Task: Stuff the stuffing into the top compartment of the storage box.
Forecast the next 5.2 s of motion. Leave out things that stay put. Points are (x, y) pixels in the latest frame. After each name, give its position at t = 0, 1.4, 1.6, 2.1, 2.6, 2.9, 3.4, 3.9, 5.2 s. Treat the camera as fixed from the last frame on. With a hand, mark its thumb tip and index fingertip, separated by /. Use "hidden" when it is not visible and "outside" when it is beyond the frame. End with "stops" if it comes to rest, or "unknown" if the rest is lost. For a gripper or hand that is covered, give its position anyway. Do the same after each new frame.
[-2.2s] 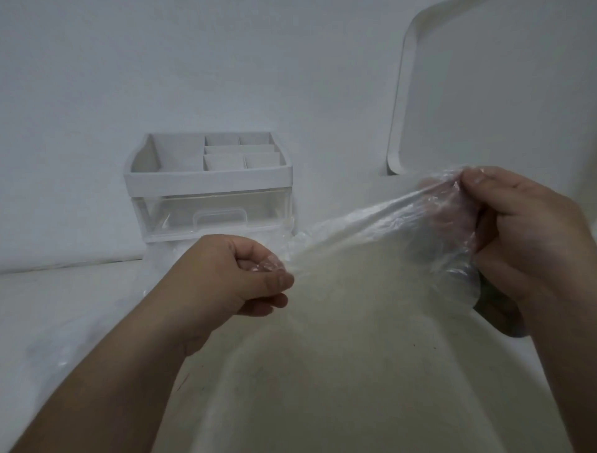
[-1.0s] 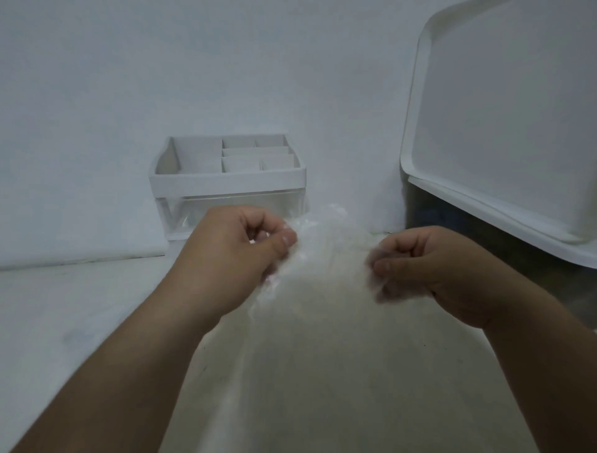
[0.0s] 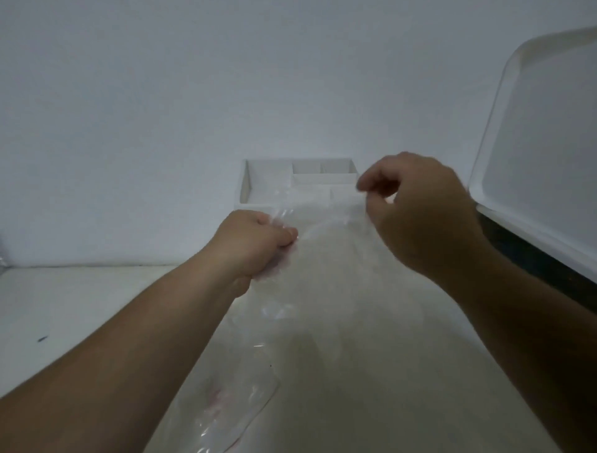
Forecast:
clear plastic glove: (322, 252) (316, 289) stops
clear zip bag with red markings: (233, 388) (233, 388) (233, 388) (233, 388) (233, 388) (169, 445) outside outside (189, 390)
bundle of thin plastic gloves: hidden hidden hidden hidden (189, 363) (200, 379) (211, 452) outside (301, 448)
left hand: (296, 232)/(288, 242) (291, 318)/(295, 284) (289, 313)/(297, 283) (291, 298)/(295, 270) (177, 291)/(194, 278) (188, 341)/(183, 341) (215, 382)/(181, 396) (206, 384)/(196, 375) outside/(292, 362)
right hand: (369, 189)/(355, 179) (339, 338)/(333, 318) (338, 309)/(328, 290) (357, 328)/(333, 271) (248, 411)/(244, 415) (236, 435)/(212, 419) (273, 441)/outside outside (289, 414)/(301, 369)

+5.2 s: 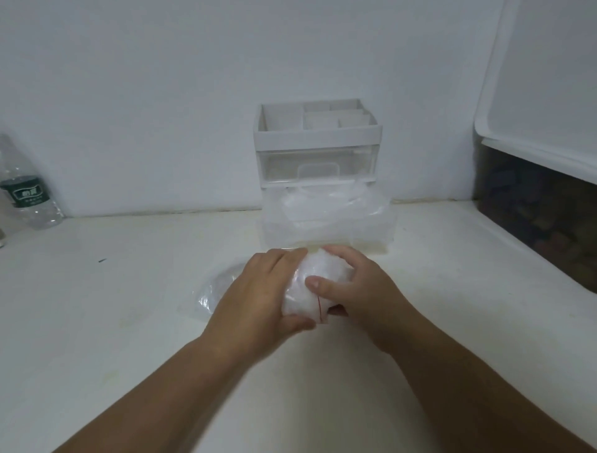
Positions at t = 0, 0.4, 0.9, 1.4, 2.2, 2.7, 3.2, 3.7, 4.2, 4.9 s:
clear zip bag with red markings: (224, 290) (187, 292) (219, 294) stops
bundle of thin plastic gloves: (315, 283) (332, 278) (424, 264) (459, 293) (506, 280) (470, 285) (478, 279) (517, 266) (498, 266) (482, 279)
left hand: (318, 328)/(308, 252) (279, 302)/(265, 264) (411, 266)/(401, 263) (436, 255)/(425, 250) (471, 275)/(451, 262) (447, 260)/(441, 261) (389, 246)/(419, 258) (409, 242)/(423, 253) (438, 216)/(446, 234) (443, 216)/(489, 259)
right hand: (307, 281)/(315, 255) (363, 264)/(353, 258) (425, 229)/(410, 233) (487, 277)/(469, 248) unknown

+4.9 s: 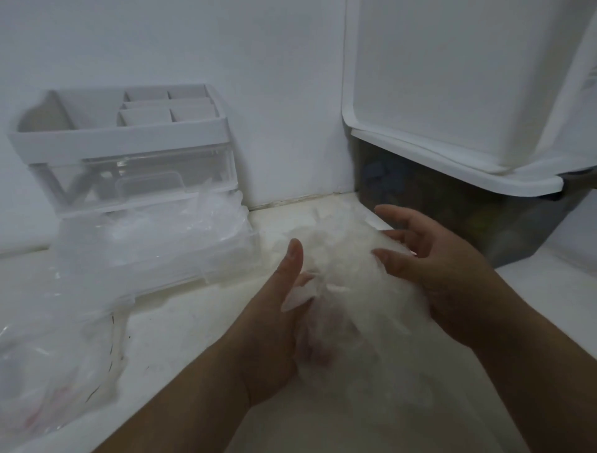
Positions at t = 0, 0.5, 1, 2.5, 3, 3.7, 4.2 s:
bundle of thin plastic gloves: (354, 304) (317, 297) stops
clear plastic glove: hidden hidden hidden hidden (378, 253) (376, 237) (255, 202)
left hand: (300, 234)/(359, 278) (318, 244)/(282, 238) (301, 311)/(351, 260) (327, 347)/(327, 310) (328, 347)/(326, 310) (304, 236)/(296, 267) (245, 217)/(259, 199)
right hand: (370, 256)/(372, 210) (390, 244)/(380, 227) (346, 304)/(319, 303) (418, 234)/(423, 215) (393, 252)/(388, 265) (388, 247)/(380, 248) (344, 219)/(325, 213)

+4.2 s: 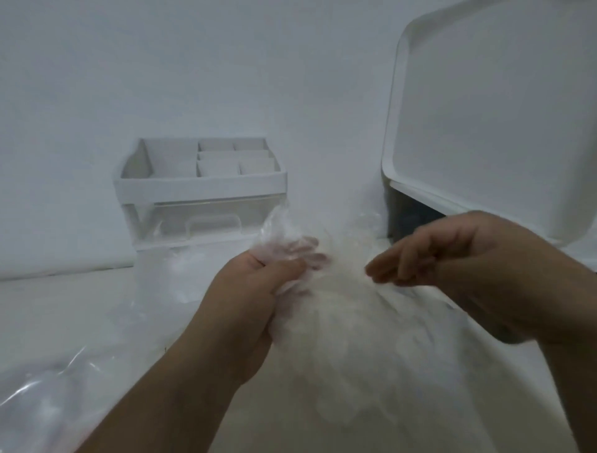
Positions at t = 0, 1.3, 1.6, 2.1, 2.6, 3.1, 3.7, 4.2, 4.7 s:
clear plastic glove: (317, 257) (324, 276) (326, 273) (392, 273) (343, 271) (345, 266) (346, 268) (308, 269) (322, 287)
left hand: (306, 269)/(321, 254) (297, 292)/(299, 213) (315, 267)/(295, 216) (236, 230)/(243, 204) (302, 261)/(303, 270) (283, 276)/(281, 260) (373, 285)/(349, 281) (267, 235)/(290, 251) (291, 256)/(310, 269)
right hand: (403, 282)/(392, 280) (359, 270)/(360, 291) (327, 302)/(338, 303) (411, 270)/(398, 248) (380, 265)/(356, 245) (392, 250)/(381, 253) (376, 251)/(375, 269) (358, 259)/(347, 262) (350, 289)/(343, 270)

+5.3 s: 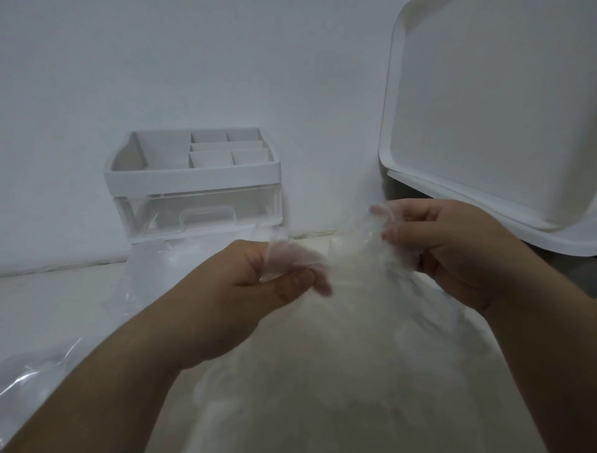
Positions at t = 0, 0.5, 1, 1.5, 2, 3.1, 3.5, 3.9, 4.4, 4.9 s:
clear plastic glove: (340, 276) (340, 276) (330, 254) (340, 267) (325, 253) (312, 255) (326, 265) (331, 266) (295, 242) (272, 293)
left hand: (319, 278)/(328, 292) (316, 249)/(330, 264) (287, 242)/(311, 251) (319, 253)/(332, 257) (234, 228)/(253, 237) unknown
right hand: (382, 233)/(369, 221) (373, 274)/(360, 226) (392, 194)/(372, 210) (375, 258)/(361, 230) (434, 193)/(434, 193) (354, 229)/(351, 214) (358, 226)/(355, 239) (368, 229)/(372, 209) (382, 286)/(374, 273) (408, 277)/(410, 280)

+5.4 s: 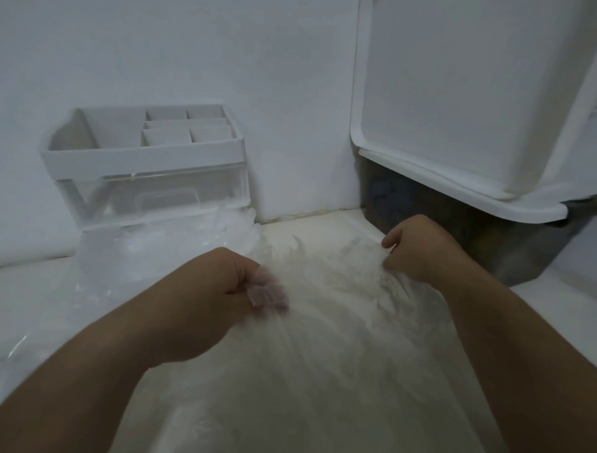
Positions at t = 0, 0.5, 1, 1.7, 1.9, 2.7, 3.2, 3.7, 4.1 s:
clear plastic glove: (285, 322) (295, 318) (313, 323) (278, 258) (276, 250) (281, 248) (286, 247) (288, 231) (288, 223)
clear plastic glove: (378, 266) (362, 252) (372, 287) (353, 227) (350, 223) (340, 230) (340, 234) (353, 232) (348, 220)
left hand: (286, 287)/(297, 308) (298, 281)/(313, 292) (330, 263)/(349, 274) (275, 209)/(295, 229) (258, 200)/(280, 211) (265, 213)/(291, 221) (266, 202)/(293, 209) (263, 185)/(290, 208) (283, 244)/(263, 196)
right hand: (388, 261)/(387, 256) (371, 247)/(366, 244) (354, 251)/(351, 245) (364, 196)/(350, 200) (356, 191)/(348, 198) (339, 184)/(328, 185) (329, 224)/(324, 223) (332, 200)/(327, 189) (357, 171)/(354, 186)

